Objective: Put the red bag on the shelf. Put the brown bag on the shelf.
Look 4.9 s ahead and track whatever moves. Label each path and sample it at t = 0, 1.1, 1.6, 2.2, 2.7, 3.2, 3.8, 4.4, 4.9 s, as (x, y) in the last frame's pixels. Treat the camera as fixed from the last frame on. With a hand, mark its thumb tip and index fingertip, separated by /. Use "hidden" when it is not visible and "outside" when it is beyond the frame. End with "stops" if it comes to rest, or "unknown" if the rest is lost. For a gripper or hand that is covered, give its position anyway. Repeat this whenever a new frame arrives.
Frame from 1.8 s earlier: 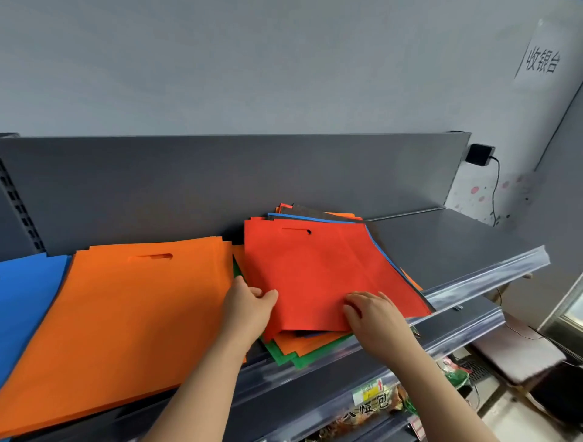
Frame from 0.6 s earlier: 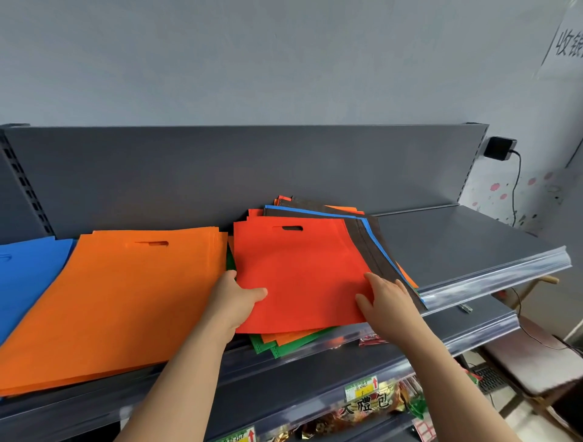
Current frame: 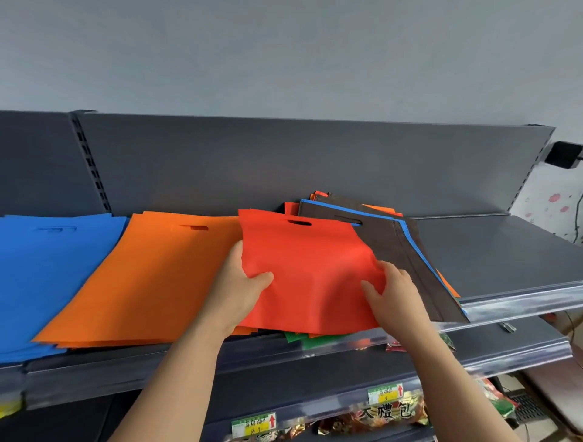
red bag: (310, 273) outside outside outside outside outside stops
left hand: (272, 268)/(265, 240) outside outside outside outside outside outside outside/(3, 290) (154, 259)/(169, 242)
right hand: (363, 281)/(376, 263) outside outside outside outside outside outside (44, 347)/(92, 314) (215, 283)/(235, 270)

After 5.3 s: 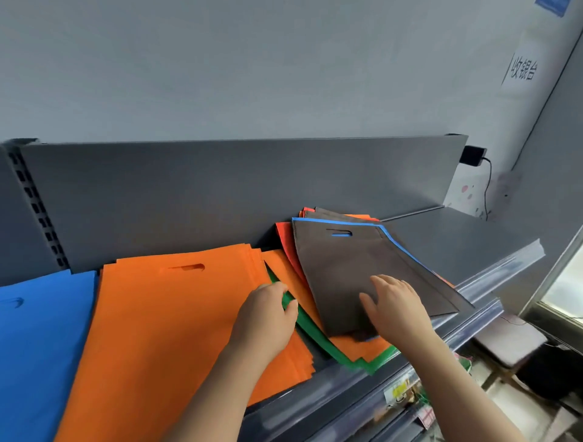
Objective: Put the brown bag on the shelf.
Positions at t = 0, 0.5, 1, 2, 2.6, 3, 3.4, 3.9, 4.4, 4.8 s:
brown bag: (364, 273) (339, 279) (338, 277) (316, 271) (172, 314) outside outside outside outside outside
left hand: (294, 294)/(286, 282) (314, 284)/(282, 258) (316, 289)/(303, 272) (305, 286)/(298, 267) (63, 390)/(70, 363) outside unknown
right hand: (363, 294)/(372, 293) (377, 293)/(374, 287) (396, 294)/(398, 289) (379, 291)/(391, 293) (253, 311)/(249, 277) (15, 418)/(21, 362) outside outside outside outside

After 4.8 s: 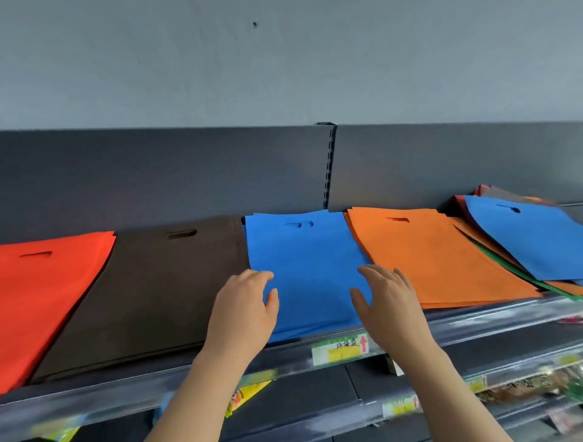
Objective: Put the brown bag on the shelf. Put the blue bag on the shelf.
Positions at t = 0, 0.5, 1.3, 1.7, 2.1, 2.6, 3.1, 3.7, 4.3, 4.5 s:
blue bag: (533, 239) (533, 239) (533, 239) (516, 249) (506, 252) (491, 257) (421, 251) (296, 274) (222, 283) (222, 283)
left hand: (274, 280)/(273, 261) (449, 264)/(438, 250) (524, 251)/(506, 240) (522, 244)/(514, 239) (539, 243)/(536, 237) (558, 238)/(554, 232) (487, 240)/(486, 230) (306, 276)/(316, 267) (317, 267)/(297, 250) (376, 255)/(358, 239)
right hand: (351, 287)/(357, 265) (507, 280)/(506, 259) outside outside outside outside (559, 247)/(555, 230) (406, 268)/(401, 248) (408, 265)/(404, 249) (449, 260)/(448, 242)

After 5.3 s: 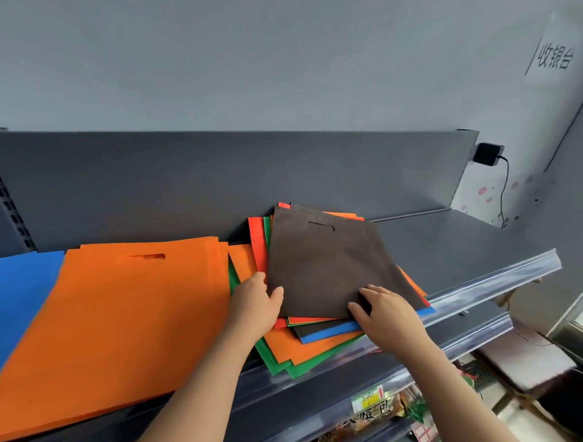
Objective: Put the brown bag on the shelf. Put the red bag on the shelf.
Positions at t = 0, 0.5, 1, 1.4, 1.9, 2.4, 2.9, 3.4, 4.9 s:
brown bag: (332, 264) (313, 275) (290, 262) (262, 263) (165, 272) (56, 327) outside outside outside
left hand: (280, 284)/(264, 270) (282, 292)/(271, 278) (260, 281)/(251, 272) (218, 289)/(210, 278) (55, 316)/(43, 300) outside outside outside outside
right hand: (350, 301)/(360, 304) (362, 302)/(370, 295) (353, 295)/(363, 281) (314, 296)/(339, 277) (192, 309)/(222, 290) (83, 365)/(141, 334) outside/(50, 358) outside outside/(24, 350)

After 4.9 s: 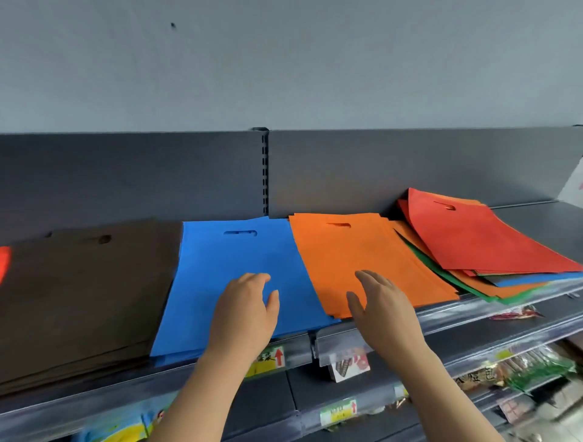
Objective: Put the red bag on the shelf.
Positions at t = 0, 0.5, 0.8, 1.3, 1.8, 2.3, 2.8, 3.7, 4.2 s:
red bag: (474, 237) (474, 237) (474, 237) (479, 236) (466, 243) (463, 242) (465, 242) (422, 233) (292, 283)
left hand: (275, 281)/(267, 263) (375, 260)/(366, 247) (409, 246)/(401, 237) (449, 243)/(424, 236) (452, 247)/(439, 238) (454, 249)/(436, 236) (449, 254)/(436, 239) (401, 249)/(395, 233) (247, 338)/(258, 321)
right hand: (348, 288)/(355, 265) (442, 269)/(443, 259) (472, 259)/(475, 247) (506, 254)/(510, 261) (518, 255)/(531, 262) (512, 258)/(522, 248) (507, 257)/(522, 240) (472, 237)/(467, 214) (355, 278)/(345, 254)

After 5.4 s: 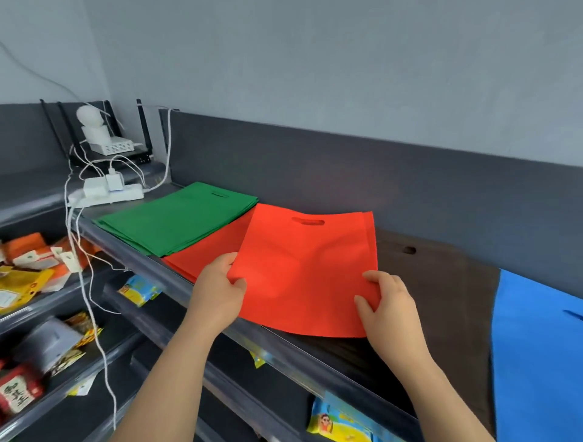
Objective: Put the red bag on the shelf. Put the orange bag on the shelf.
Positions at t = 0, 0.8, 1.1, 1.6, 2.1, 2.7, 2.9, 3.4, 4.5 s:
red bag: (308, 272) (252, 251) (246, 250) (246, 250) (246, 250) hidden hidden hidden hidden
left hand: (240, 279)/(248, 253) (201, 249)/(205, 227) (230, 250)/(239, 238) (338, 308)/(349, 298) outside outside outside unknown
right hand: (360, 294)/(364, 270) (274, 280)/(293, 286) (289, 281)/(308, 272) (415, 372)/(433, 370) outside unknown

